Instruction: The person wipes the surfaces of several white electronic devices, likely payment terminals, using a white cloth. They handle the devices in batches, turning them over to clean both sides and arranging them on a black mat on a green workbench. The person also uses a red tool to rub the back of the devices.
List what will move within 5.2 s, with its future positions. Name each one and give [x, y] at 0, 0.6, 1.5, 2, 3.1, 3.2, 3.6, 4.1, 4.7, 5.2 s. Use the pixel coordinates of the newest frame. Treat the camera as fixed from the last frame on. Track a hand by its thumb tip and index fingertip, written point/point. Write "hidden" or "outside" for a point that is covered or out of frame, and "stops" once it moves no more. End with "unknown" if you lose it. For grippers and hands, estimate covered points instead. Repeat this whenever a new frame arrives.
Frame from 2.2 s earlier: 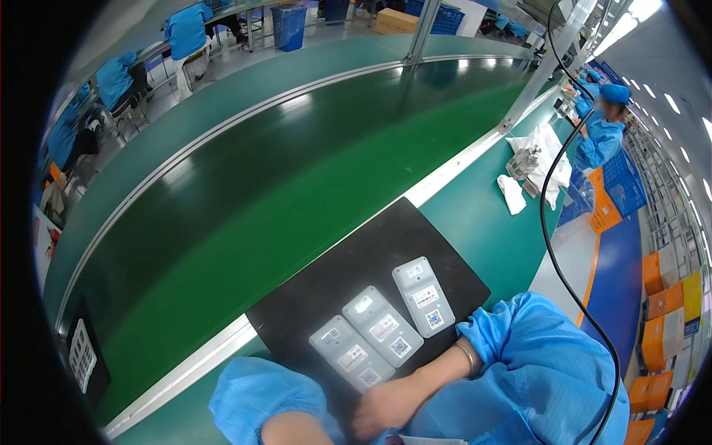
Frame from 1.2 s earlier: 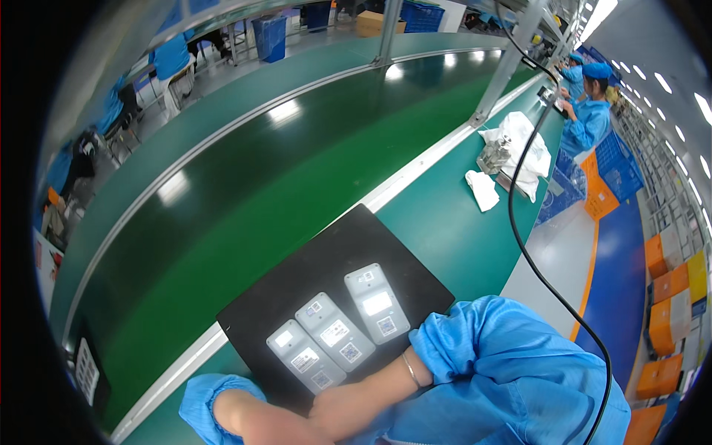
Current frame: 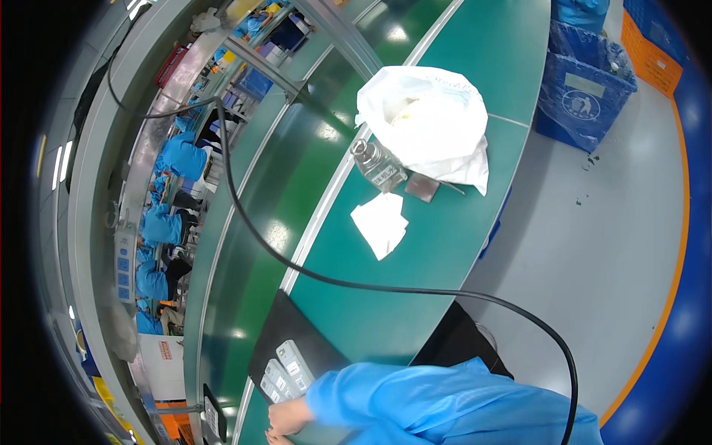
white payment terminal: [273, 390] [273, 390] [273, 390] [273, 390] [288, 380] [288, 380] [292, 373] [292, 370] [304, 373] [308, 371]
black mat: [294, 356] [294, 356] [294, 356] [296, 353] [306, 348] [306, 347] [309, 344] [304, 347] [311, 349] [311, 348]
left hand: [270, 425]/[257, 428] [273, 428]/[265, 429] [282, 408]/[272, 412] [293, 402]/[279, 393] [322, 405]/[289, 385] [322, 404]/[290, 384] [324, 398]/[290, 378] [320, 395]/[284, 376] [328, 396]/[290, 379] [287, 386]/[273, 377]
right hand: [283, 436]/[281, 430] [294, 428]/[297, 425] [303, 412]/[301, 406] [335, 334]/[322, 315] [340, 342]/[329, 328] [341, 333]/[328, 323] [338, 308]/[323, 305] [329, 314]/[312, 309] [335, 317]/[319, 310] [334, 296]/[325, 274]

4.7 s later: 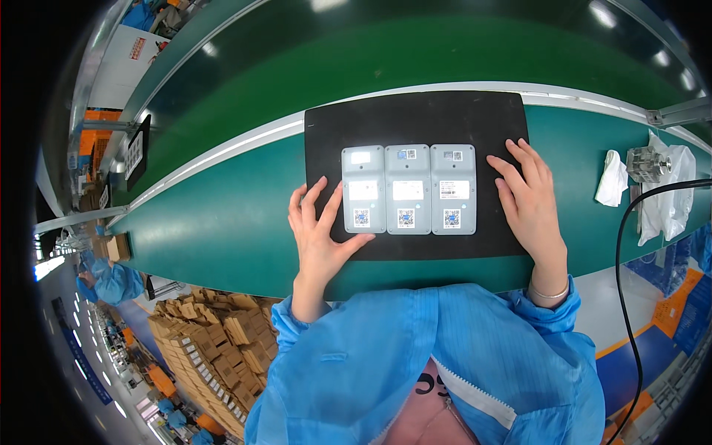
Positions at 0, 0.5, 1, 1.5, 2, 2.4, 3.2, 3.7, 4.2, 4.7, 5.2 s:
white payment terminal: [364, 189] [366, 189] [360, 198] [364, 198] [363, 196] [360, 196] [353, 184] [353, 189] [381, 182] [409, 163] [424, 204]
white payment terminal: [408, 189] [408, 189] [408, 197] [411, 197] [409, 196] [404, 196] [395, 185] [392, 178] [390, 179] [413, 177] [423, 228]
white payment terminal: [454, 189] [454, 189] [458, 198] [459, 198] [457, 196] [450, 195] [436, 177] [409, 183] [399, 179] [418, 193] [423, 251]
left hand: [367, 236]/[344, 187] [316, 189]/[302, 164] [288, 183]/[289, 172] [295, 186]/[287, 169] [307, 182]/[296, 166] [337, 193]/[323, 166] [366, 228]/[349, 166] [374, 221]/[350, 164] [415, 228]/[373, 159] [413, 209]/[364, 147] [438, 277]/[389, 168]
right hand: [501, 182]/[495, 160] [522, 166]/[537, 144] [545, 164]/[549, 149] [543, 163]/[547, 149] [540, 164]/[548, 148] [505, 172]/[525, 141] [424, 216]/[433, 153] [389, 224]/[399, 168] [395, 202]/[424, 153] [415, 215]/[433, 152] [424, 217]/[443, 147]

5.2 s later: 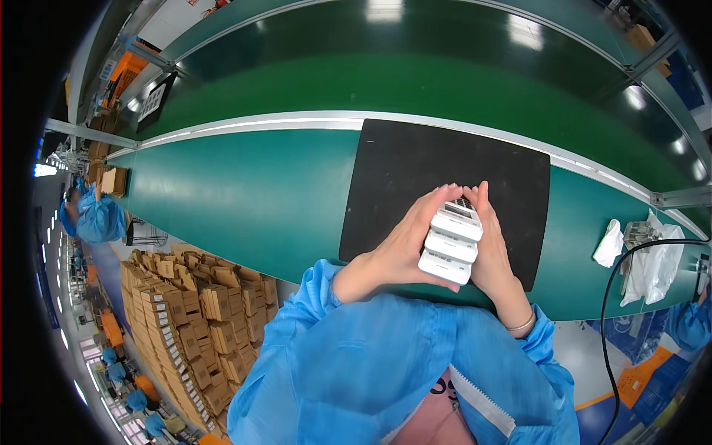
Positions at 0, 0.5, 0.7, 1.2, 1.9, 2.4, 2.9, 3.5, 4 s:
white payment terminal: [456, 226] [448, 206] [462, 204] [468, 207] [457, 202] [461, 201] [456, 192] [451, 192] [473, 202]
white payment terminal: [451, 247] [442, 226] [455, 218] [461, 221] [448, 216] [452, 213] [453, 209] [449, 210] [464, 216]
white payment terminal: [445, 267] [437, 246] [444, 231] [453, 236] [439, 230] [443, 227] [451, 229] [445, 227] [453, 230]
white cloth: [609, 243] [609, 243] [609, 243] [609, 243] [609, 243] [609, 247] [459, 187] [445, 190] [573, 223]
left hand: [454, 293]/[447, 185] [436, 280]/[427, 167] [425, 255]/[423, 161] [437, 250]/[442, 179] [429, 238]/[427, 170] [431, 237]/[428, 168] [447, 239]/[445, 170] stops
right hand: [447, 239]/[486, 182] [457, 241]/[490, 183] [467, 247]/[502, 187] [469, 248]/[491, 203] [571, 233]/[579, 215] [619, 250]/[617, 244] [468, 196]/[460, 186] [460, 207]/[447, 192] [568, 218]/[573, 203]

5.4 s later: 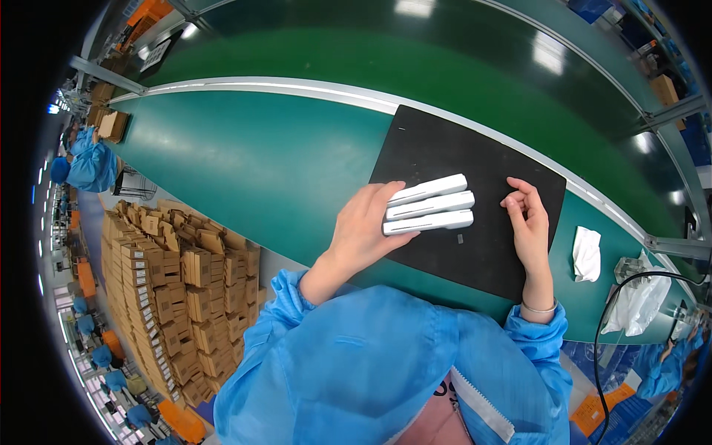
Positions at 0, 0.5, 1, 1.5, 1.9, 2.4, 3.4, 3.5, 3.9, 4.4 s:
white payment terminal: [429, 222] [468, 223] [501, 230] stops
white payment terminal: [429, 206] [461, 205] [467, 205] [465, 207] [461, 211] stops
white payment terminal: [427, 189] [454, 193] [443, 194] [419, 187] [416, 192] stops
left hand: [410, 231]/[400, 182] [434, 256]/[440, 191] [431, 243]/[450, 144] [429, 243]/[463, 159] [445, 202]/[480, 133] [433, 121]/[435, 107] [445, 112]/[440, 107] stops
right hand: [506, 201]/[509, 178] [434, 266]/[484, 188] [494, 268]/[535, 199] [494, 270]/[532, 205] [514, 255]/[546, 210] [540, 210]/[546, 199] [469, 235]/[494, 176] [470, 235]/[495, 176] [487, 235]/[496, 182] [491, 260]/[480, 243]

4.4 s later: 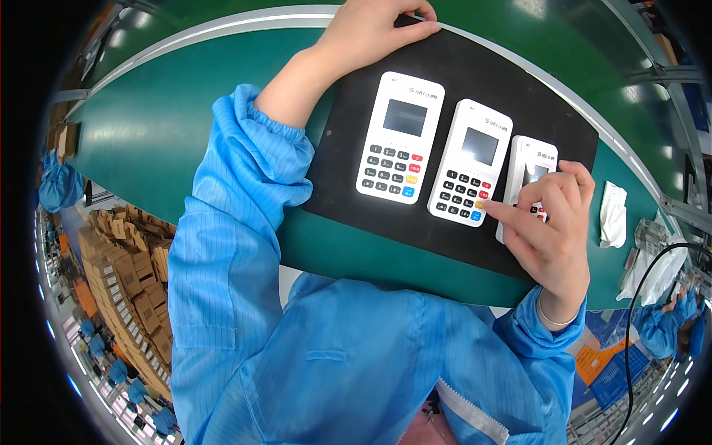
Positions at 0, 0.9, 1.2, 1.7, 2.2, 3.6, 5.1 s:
white cloth: [613, 215] [613, 215] [613, 215] [608, 199] [609, 211] [553, 215] [556, 242]
right hand: [512, 228]/[499, 207] [501, 223]/[494, 206] [588, 176]/[587, 169] [634, 174]/[636, 172] [639, 235]/[634, 223] [528, 224]/[536, 216] [494, 215]/[488, 203]

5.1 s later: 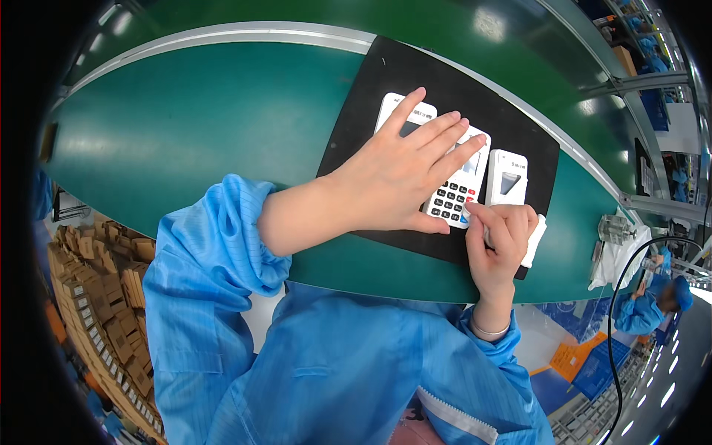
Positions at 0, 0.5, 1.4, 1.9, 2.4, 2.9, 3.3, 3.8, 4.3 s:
white cloth: [532, 237] [532, 237] [545, 256] [579, 269] [608, 248] [602, 236] [483, 209] [482, 217] [479, 216]
right hand: [476, 220]/[472, 209] [474, 219]/[470, 209] [566, 268]/[564, 268] [620, 273]/[615, 258] [627, 239]/[627, 233] [611, 230]/[613, 218] [492, 220]/[483, 207] [488, 229]/[479, 214] [487, 226]/[481, 211]

